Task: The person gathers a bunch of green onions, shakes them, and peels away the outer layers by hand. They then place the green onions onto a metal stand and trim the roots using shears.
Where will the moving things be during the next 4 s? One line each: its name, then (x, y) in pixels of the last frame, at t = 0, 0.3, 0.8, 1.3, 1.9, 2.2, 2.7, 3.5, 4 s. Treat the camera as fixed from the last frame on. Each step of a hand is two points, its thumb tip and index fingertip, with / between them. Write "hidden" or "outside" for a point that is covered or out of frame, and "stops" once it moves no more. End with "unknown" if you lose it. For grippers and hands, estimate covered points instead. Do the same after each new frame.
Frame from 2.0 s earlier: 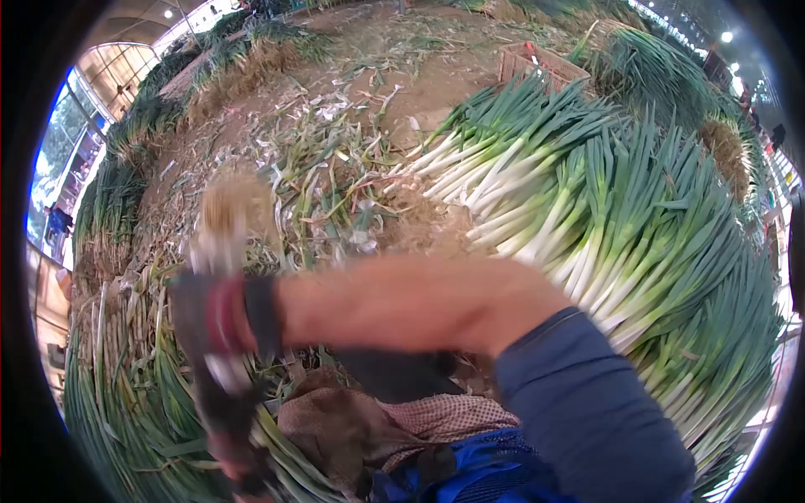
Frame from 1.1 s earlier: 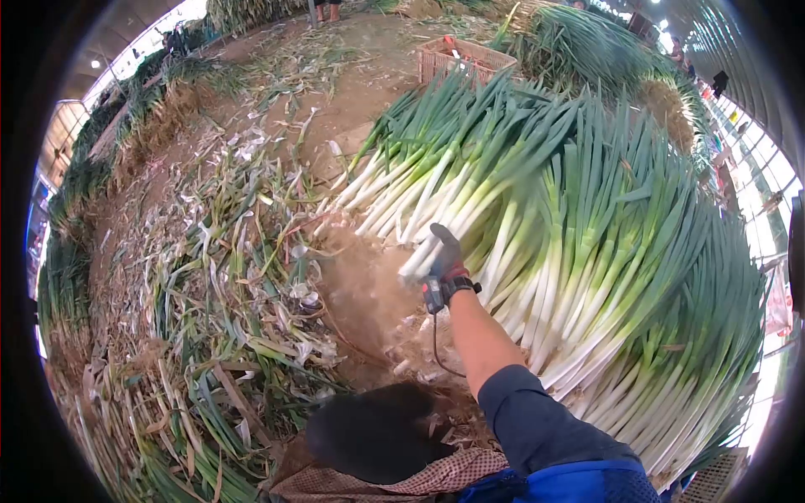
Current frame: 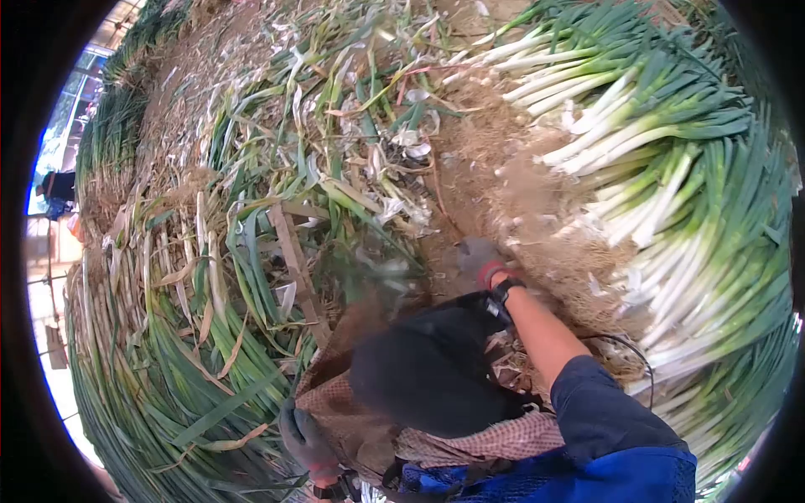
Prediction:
air gun with hose: hidden hidden (412, 184) (342, 469) (321, 434) (326, 423) (355, 439) (299, 480) (248, 366)
left hand: (299, 415)/(290, 404) (300, 421)/(289, 409) (311, 411)/(295, 396) (245, 452)/(249, 428) (412, 464)/(392, 448) (393, 478)/(381, 462) (336, 381)/(323, 376) (297, 415)/(278, 417) (324, 432)/(310, 430)
right hand: (458, 255)/(463, 250) (457, 249)/(468, 242) (387, 185)/(387, 178) (352, 492)/(347, 454) (345, 485)/(316, 417) (358, 453)/(341, 417) (377, 463)/(348, 423) (322, 499)/(278, 457) (260, 390)/(239, 342)

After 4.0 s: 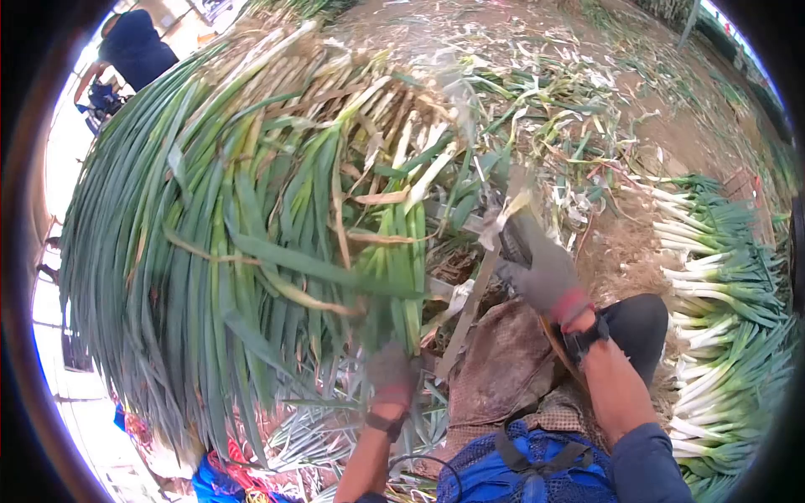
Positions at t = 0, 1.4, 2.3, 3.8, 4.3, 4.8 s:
air gun with hose: (509, 236) (533, 139) (527, 151) (509, 182) (471, 221) (453, 226)
green onion: hidden (436, 182) (436, 182) (436, 182) (415, 187) (414, 187)
left hand: (416, 357)/(402, 347) (430, 318)/(424, 303) (431, 318)/(427, 302) (425, 309)/(419, 298) (400, 229)/(380, 221) (405, 232)/(380, 229)
right hand: (500, 261)/(517, 215) (546, 183)/(535, 173) (530, 186)/(536, 175) (513, 206)/(521, 188) (484, 247)/(470, 206) (462, 250)/(452, 213)

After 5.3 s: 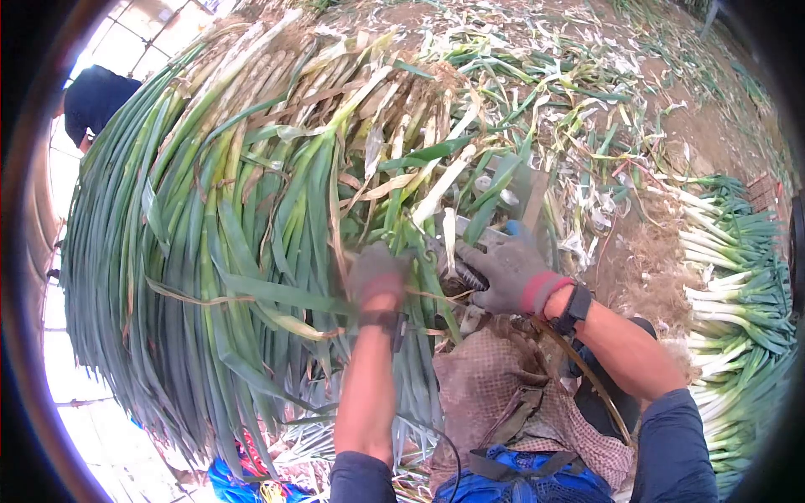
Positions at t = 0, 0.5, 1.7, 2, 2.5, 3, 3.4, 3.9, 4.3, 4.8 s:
air gun with hose: (460, 267) (460, 253) (498, 304) (507, 306) (491, 260) (506, 251) (546, 218) (508, 201) (595, 189) (517, 264)
green onion: (410, 229) (411, 227) (421, 270) (430, 262) (435, 257) (445, 271) (486, 298) (484, 298) (505, 285) (503, 300)
left hand: (410, 254)/(386, 256) (423, 252)/(397, 260) (437, 287)/(422, 290) (445, 268)/(430, 274) (445, 273)/(430, 274) (465, 292)/(441, 291) (486, 315)/(475, 308) (492, 320)/(476, 312) (511, 298)/(497, 290) (415, 252)/(399, 237)
right hand: (480, 298)/(463, 250) (479, 281)/(462, 236) (520, 334)/(499, 281) (527, 343)/(508, 290) (502, 288)/(493, 240) (512, 283)/(503, 235) (553, 248)/(558, 200) (516, 226)/(519, 201) (590, 218)/(595, 191) (522, 292)/(524, 248)

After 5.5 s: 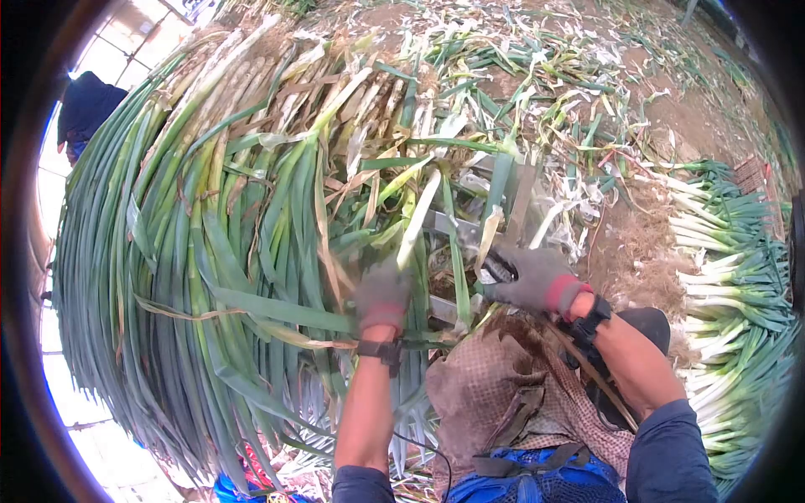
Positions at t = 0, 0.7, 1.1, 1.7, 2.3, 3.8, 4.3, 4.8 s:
air gun with hose: (496, 264) (499, 260) (513, 253) (493, 257) (481, 266) (478, 239) (482, 232) (471, 227)
green onion: (402, 258) (445, 279) (468, 311) (454, 310) stops
green onion: (314, 130) (314, 130) (314, 130) (314, 130) (343, 193) (426, 245) stops
left hand: (407, 273)/(392, 266) (443, 291)/(427, 286) (467, 323)/(458, 314) (308, 208)/(285, 191) (331, 224)/(315, 209) (433, 291)/(409, 281) stops
right hand: (492, 298)/(496, 259) (499, 287)/(506, 253) (512, 283)/(521, 249) (498, 290)/(499, 248) (491, 304)/(489, 251) (488, 280)/(491, 243) (491, 260)/(492, 227) (481, 257)/(482, 213)

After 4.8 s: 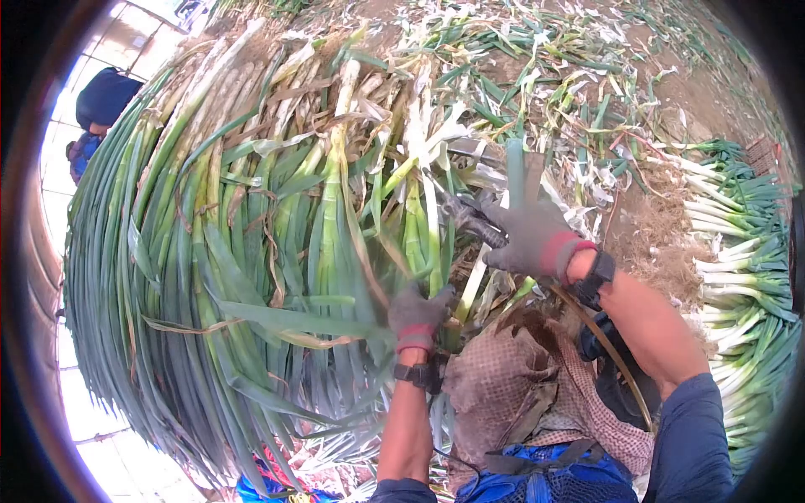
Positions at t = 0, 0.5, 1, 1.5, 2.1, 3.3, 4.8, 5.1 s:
air gun with hose: (478, 224) (491, 214) (502, 225) (433, 272) (419, 227) (464, 239) (555, 164) (505, 257)
green onion: (434, 245) (454, 260) (483, 251) stops
thick green onion: (333, 176) (333, 176) (333, 176) (342, 226) (384, 238) (396, 257) (494, 282) (501, 284)
left hand: (448, 291)/(424, 280) (468, 305)/(444, 294) (356, 239)/(333, 226) (361, 259)/(336, 250) (401, 265)/(383, 253) (411, 281)/(389, 261) (493, 289)/(476, 260) (421, 243)/(398, 233)
right hand: (489, 256)/(489, 208) (500, 244)/(506, 209) (509, 264)/(506, 218) (455, 304)/(452, 253) (432, 265)/(435, 221) (481, 276)/(474, 224) (555, 193)/(548, 157) (519, 288)/(514, 243)

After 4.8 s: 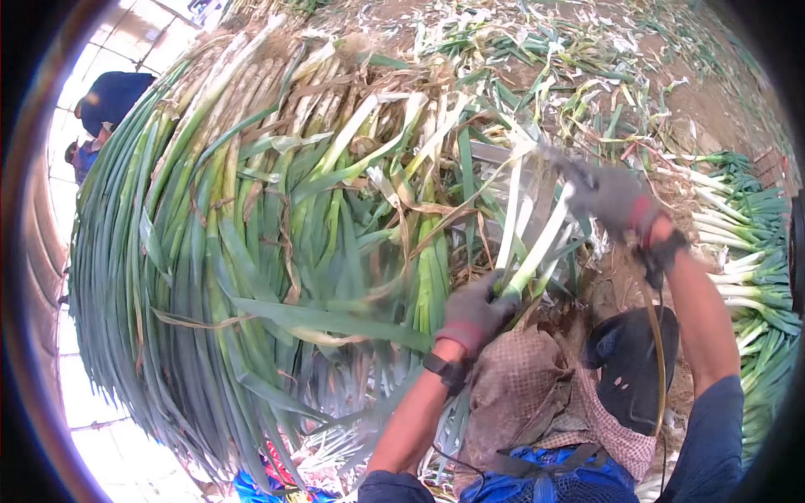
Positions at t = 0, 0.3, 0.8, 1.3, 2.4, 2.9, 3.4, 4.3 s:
air gun with hose: (572, 174) (522, 263) (512, 289) (520, 270) (498, 225) (498, 216) (502, 238) (533, 221)
green onion: (428, 220) (429, 222) (444, 229) (440, 233) (449, 245) (455, 252) (457, 259) (481, 276)
left hand: (507, 295)/(491, 266) (436, 247)/(414, 236) (456, 263)/(428, 249) (432, 247)/(422, 249) (451, 289)/(436, 272) (457, 305)/(446, 289) (459, 308)/(447, 292) (467, 323)/(458, 305)
right hand: (572, 202)/(566, 167) (535, 294)/(531, 249) (523, 314)/(525, 271) (532, 306)/(535, 258) (507, 259)/(516, 216) (505, 244)/(511, 201) (511, 272)/(519, 231) (531, 255)/(541, 220)

